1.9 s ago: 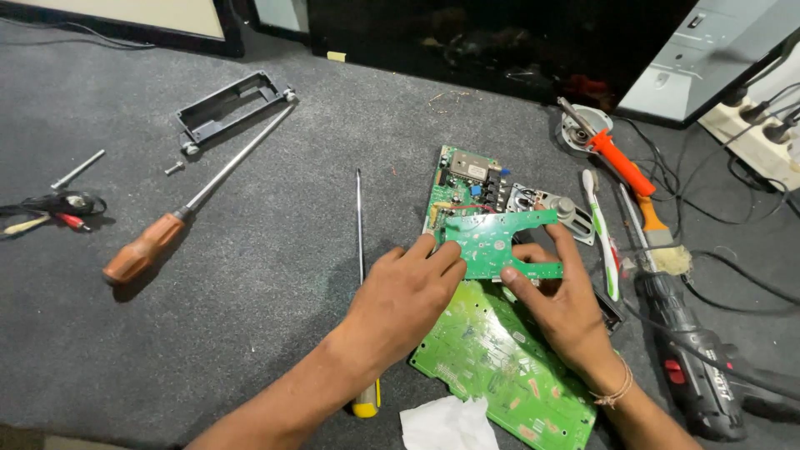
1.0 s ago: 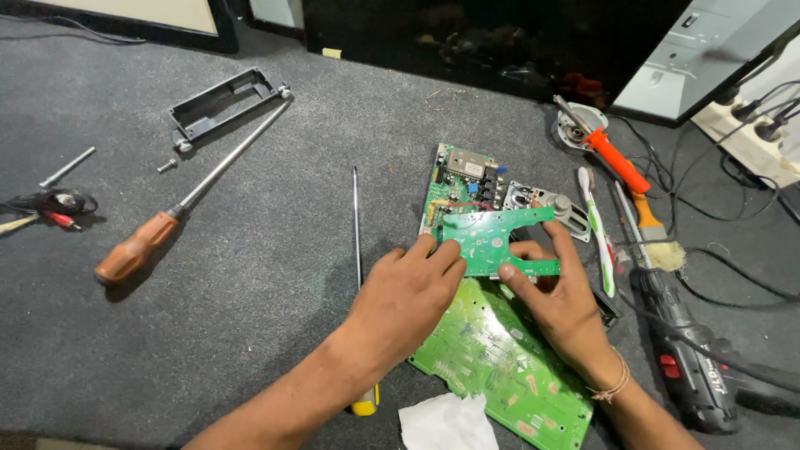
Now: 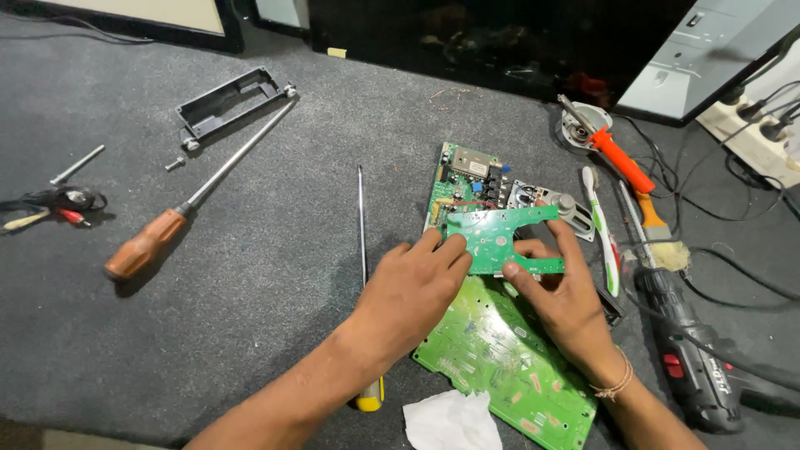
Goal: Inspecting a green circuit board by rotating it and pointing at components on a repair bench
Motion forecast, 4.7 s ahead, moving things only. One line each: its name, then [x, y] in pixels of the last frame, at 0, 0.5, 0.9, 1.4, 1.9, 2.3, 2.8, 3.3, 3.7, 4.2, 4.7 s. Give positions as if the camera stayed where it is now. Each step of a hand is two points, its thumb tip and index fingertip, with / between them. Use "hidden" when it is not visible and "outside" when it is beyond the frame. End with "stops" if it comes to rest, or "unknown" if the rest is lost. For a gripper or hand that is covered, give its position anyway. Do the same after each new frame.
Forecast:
left hand: [443, 263]/[453, 275] [441, 263]/[454, 276] [443, 265]/[451, 275] [429, 263]/[441, 266] [419, 260]/[437, 265] [411, 264]/[432, 261] [442, 270]/[445, 275] [449, 272]/[447, 283] [450, 271]/[448, 281] [445, 269]/[447, 281] [443, 261]/[449, 272]

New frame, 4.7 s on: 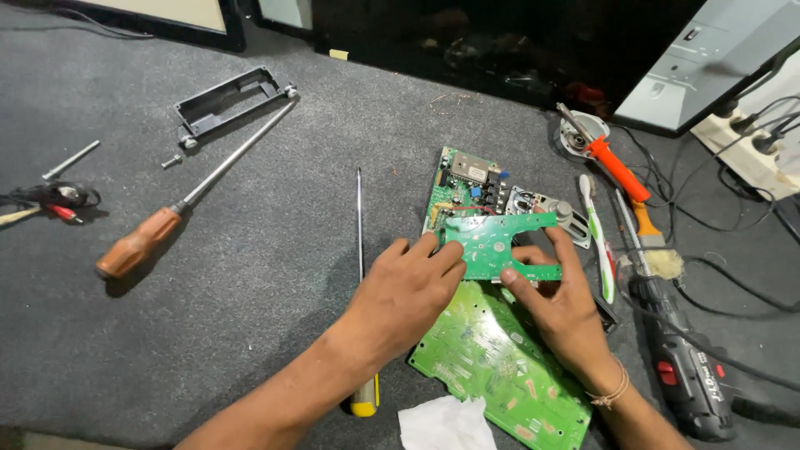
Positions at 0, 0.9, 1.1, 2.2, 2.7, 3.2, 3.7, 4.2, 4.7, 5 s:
left hand: [443, 267]/[448, 278] [430, 274]/[444, 282] [431, 273]/[443, 280] [443, 276]/[452, 274] [429, 286]/[448, 280] [459, 266]/[452, 266] [465, 273]/[462, 260] [441, 281]/[460, 258] [453, 288]/[459, 287] [451, 287]/[459, 289]

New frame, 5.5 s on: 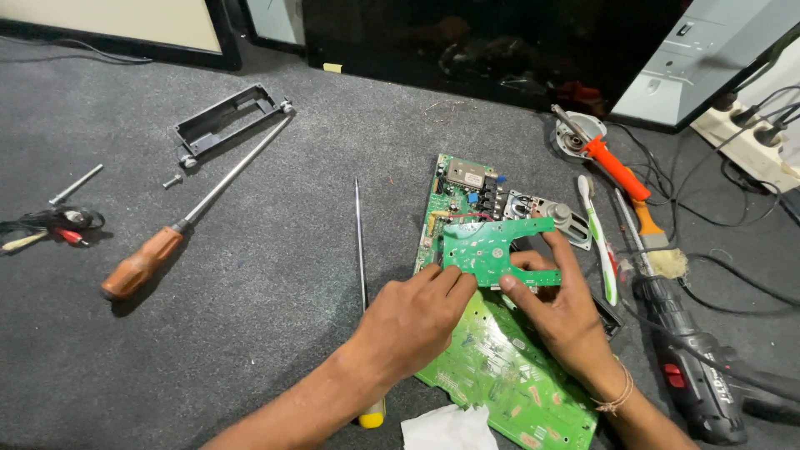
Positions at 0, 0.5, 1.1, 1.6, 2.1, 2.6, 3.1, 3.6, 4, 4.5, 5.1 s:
left hand: [433, 305]/[457, 297] [436, 298]/[458, 295] [441, 297]/[457, 294] [443, 300]/[461, 295] [450, 288]/[460, 288] [454, 288]/[466, 288] [451, 283]/[467, 279] [459, 284]/[472, 278] [459, 283]/[473, 278] [457, 270]/[463, 276] [424, 237]/[428, 236]
right hand: [507, 280]/[532, 230] [507, 277]/[531, 233] [507, 279]/[525, 239] [507, 279]/[532, 233] [513, 279]/[541, 227] [505, 273]/[536, 224] [503, 281]/[533, 230] [514, 273]/[541, 215] [513, 270]/[533, 215] [515, 271]/[535, 216] [524, 278]/[542, 218]

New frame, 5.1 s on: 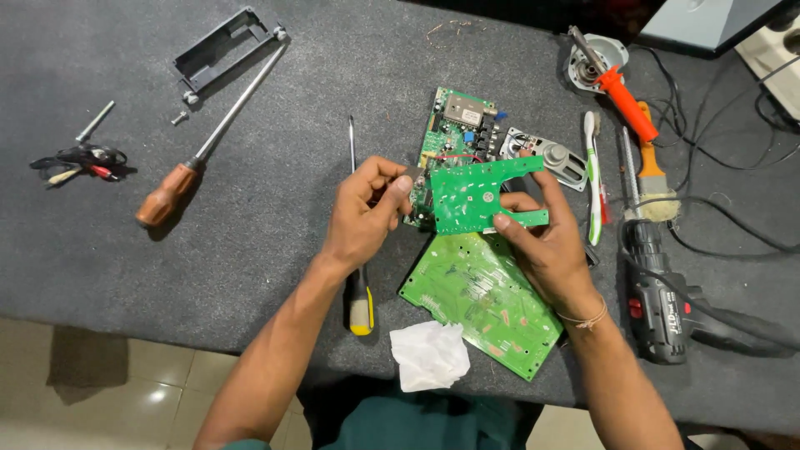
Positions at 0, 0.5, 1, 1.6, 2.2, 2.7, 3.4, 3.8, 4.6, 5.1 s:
small U-shaped green circuit board: [478, 196] [517, 207] [468, 261] stops
rectangular green circuit board with metal tuner: [454, 141] [454, 141] [454, 141] [454, 141] [454, 141] [455, 160] [490, 153] [507, 211] [535, 195] [529, 200]
small flat dark scraper piece: hidden hidden hidden [409, 184] [409, 174] [417, 151] [473, 229] [514, 285] [444, 151] [472, 173]
left hand: [405, 181]/[411, 179] [386, 162]/[390, 173] [406, 175]/[400, 180] [421, 195]/[413, 192] [415, 181]/[411, 184] [442, 175]/[417, 149] [452, 217]/[472, 194] [494, 255]/[510, 251] [449, 159]/[456, 157] [465, 185]/[465, 183]
right hand: [499, 219]/[526, 161] [553, 226]/[575, 173] [511, 237]/[524, 181] [529, 216]/[528, 194] [531, 221]/[529, 198] [527, 223]/[521, 202] [525, 220]/[521, 200] [562, 225]/[552, 207] [575, 229]/[599, 188] [559, 231]/[591, 167]

